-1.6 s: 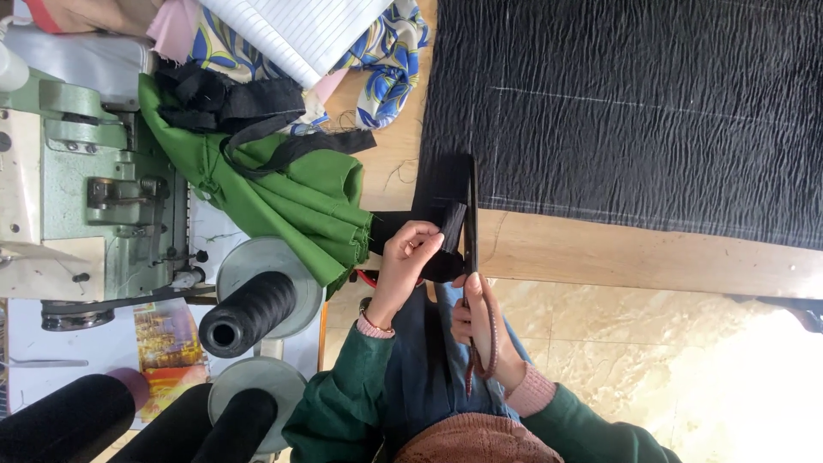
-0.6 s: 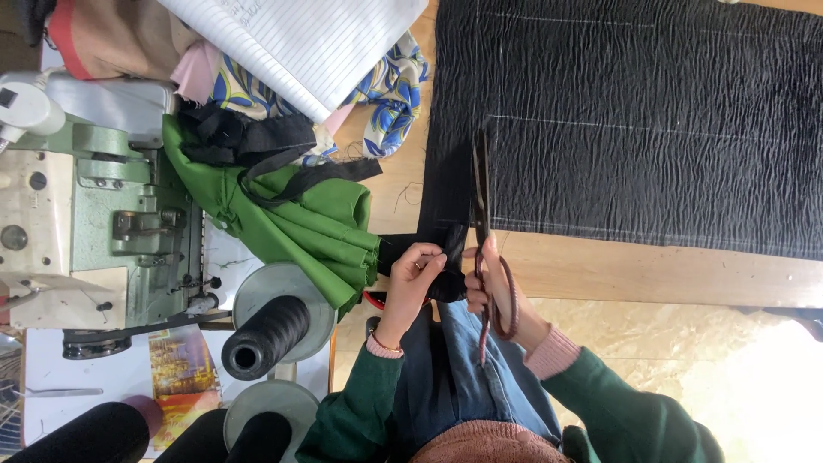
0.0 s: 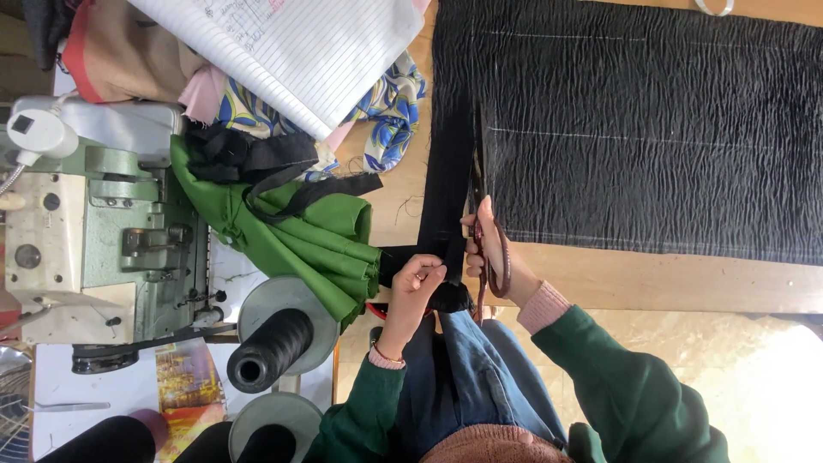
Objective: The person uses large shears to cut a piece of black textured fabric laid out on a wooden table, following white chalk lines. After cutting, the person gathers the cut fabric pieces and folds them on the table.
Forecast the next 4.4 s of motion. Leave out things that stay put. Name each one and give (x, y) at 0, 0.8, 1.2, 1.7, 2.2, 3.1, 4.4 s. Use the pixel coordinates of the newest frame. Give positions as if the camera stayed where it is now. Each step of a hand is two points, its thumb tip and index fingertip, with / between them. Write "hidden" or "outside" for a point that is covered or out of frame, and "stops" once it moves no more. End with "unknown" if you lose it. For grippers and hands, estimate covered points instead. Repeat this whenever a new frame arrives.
large tailor's shears: (484, 212) (486, 172) (484, 148) (486, 131) (486, 122) (606, 393) outside
wide black fabric strip: (442, 234) (442, 231) (441, 230) (443, 228) (443, 227) (428, 157) (476, 245)
left hand: (443, 269)/(444, 268) (443, 270)/(443, 271) (443, 270)/(443, 271) (443, 271)/(443, 272) (442, 271)/(442, 272) (403, 79)/(403, 77) (666, 270)/(648, 256)
right hand: (485, 199)/(463, 225) (489, 158)/(468, 190) (489, 130)/(467, 166) (489, 112)/(470, 151) (486, 101)/(472, 141) (613, 397)/(576, 398) outside

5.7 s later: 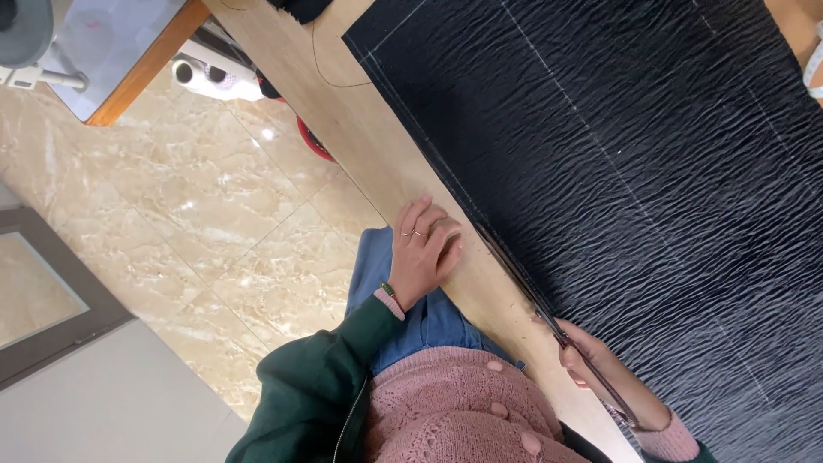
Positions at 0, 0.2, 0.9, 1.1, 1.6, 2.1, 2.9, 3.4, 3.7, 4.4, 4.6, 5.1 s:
large tailor's shears: (556, 329) (556, 328) (564, 331) (562, 328) (559, 325) (544, 308) (543, 306) (528, 285) (528, 283) (518, 262) (512, 254) (499, 240)
left hand: (457, 235)/(456, 229) (458, 233)/(456, 235) (483, 236)/(477, 237) (480, 237)/(476, 237) (479, 233)/(473, 232) (474, 234)/(474, 236) (459, 216)/(461, 217) (458, 217)/(461, 220) (458, 218)/(461, 220) (460, 225)/(463, 218) stops
right hand: (567, 349)/(534, 319) (559, 347)/(539, 320) (565, 346)/(557, 319) (558, 338)/(535, 315) (554, 336)/(530, 321) (549, 318)/(523, 296) (548, 319)/(518, 303) (537, 297)/(503, 285) (533, 297)/(505, 292) (524, 272)/(505, 278) (519, 264)/(499, 272) (507, 244)/(487, 262)

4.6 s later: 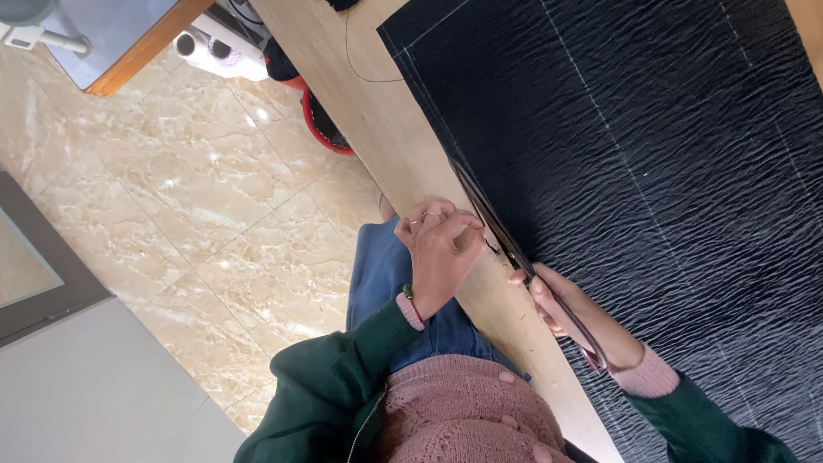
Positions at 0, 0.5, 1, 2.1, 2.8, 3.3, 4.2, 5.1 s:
large tailor's shears: (526, 269) (517, 254) (515, 284) (490, 380) (489, 331) (481, 233) (514, 297) (473, 201)
thin black fabric sliver: (485, 234) (482, 232) (458, 207) (295, 94) hidden hidden hidden hidden
left hand: (478, 236)/(481, 230) (477, 236)/(479, 232) (460, 238)/(460, 236) (252, 91)/(258, 98) (298, 99)/(305, 96) (378, 109)/(398, 75) (399, 118)/(419, 89) (388, 112)/(399, 80)
right hand: (534, 279)/(511, 285) (526, 260)/(502, 275) (518, 306)/(509, 301) (498, 417)/(486, 373) (501, 352)/(475, 313) (492, 244)/(458, 241) (546, 308)/(500, 293) (479, 217)/(455, 205)

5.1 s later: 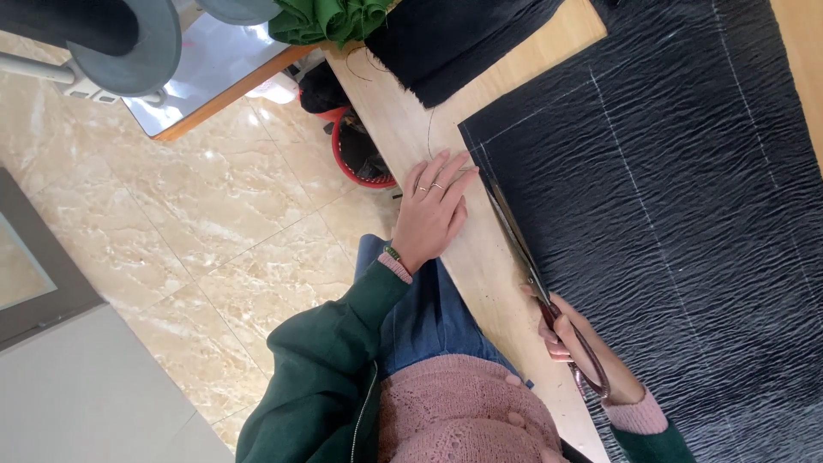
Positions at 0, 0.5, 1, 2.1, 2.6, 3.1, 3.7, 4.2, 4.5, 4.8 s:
large tailor's shears: (541, 292) (544, 289) (545, 289) (532, 263) (530, 256) (529, 247) (523, 232) (522, 229) (504, 308) (508, 434)
left hand: (462, 196)/(476, 171) (452, 192)/(465, 170) (451, 193)/(466, 172) (452, 192)/(467, 170) (451, 192)/(467, 169) (453, 192)/(469, 169) (452, 192)/(468, 169) (451, 192)/(465, 171) (416, 198)/(421, 195) (479, 257)/(490, 247)
right hand: (555, 314)/(518, 287) (549, 315)/(529, 287) (547, 314)/(529, 288) (546, 281)/(515, 270) (540, 272)/(514, 262) (537, 262)/(510, 257) (532, 241)/(502, 244) (527, 242)/(507, 242) (511, 329)/(499, 299) outside/(480, 410)

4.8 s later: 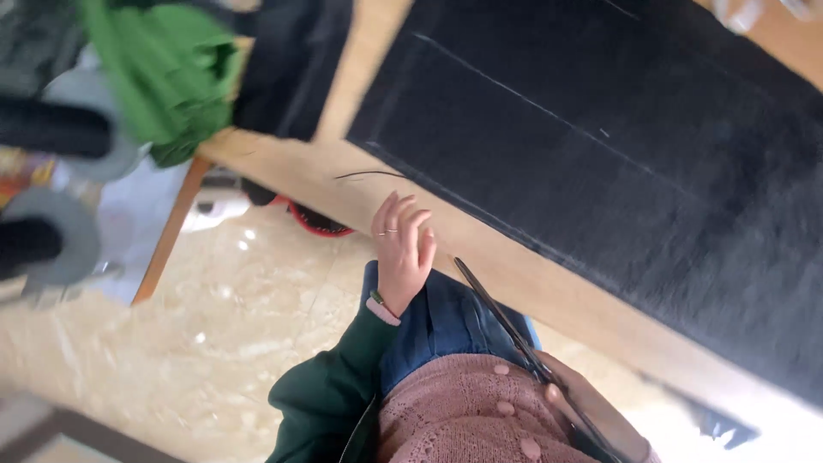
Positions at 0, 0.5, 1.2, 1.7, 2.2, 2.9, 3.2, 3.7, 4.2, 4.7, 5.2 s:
large tailor's shears: (530, 358) (607, 445) outside outside outside outside outside outside outside outside outside
left hand: (427, 229)/(429, 215) (567, 297)/(568, 283) (754, 407)/(762, 394) outside outside outside stops
right hand: (544, 383)/(502, 353) outside/(581, 415) outside outside outside outside outside outside outside outside outside

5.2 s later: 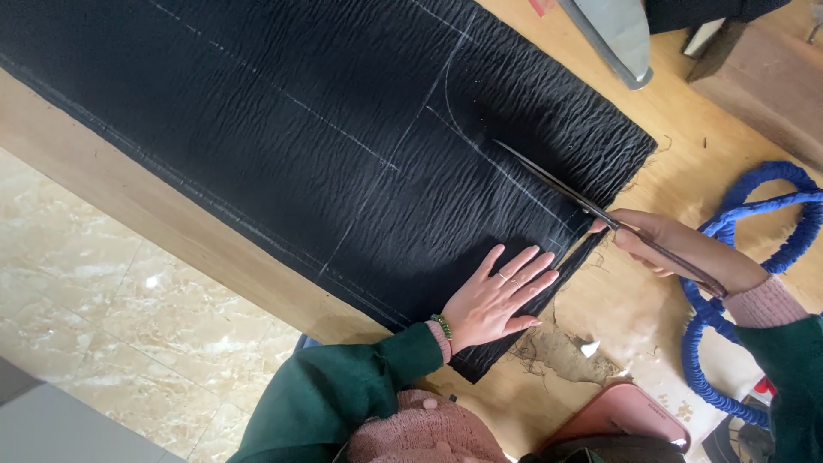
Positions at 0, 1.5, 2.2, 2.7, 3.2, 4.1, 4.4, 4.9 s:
large tailor's shears: (607, 220) (541, 211) (501, 201) (486, 210) (452, 190) (427, 159) (431, 145) (434, 152)
left hand: (539, 323)/(557, 271) (536, 333)/(553, 283) (411, 311)/(434, 265) (374, 301)/(403, 256) (366, 293)/(400, 258) stops
right hand: (615, 233)/(587, 238) (536, 217)/(552, 250) (495, 208)/(486, 237) (490, 220)/(469, 245) (449, 187)/(432, 225) (429, 143)/(402, 182) (429, 136)/(405, 174) (445, 139)/(412, 178)

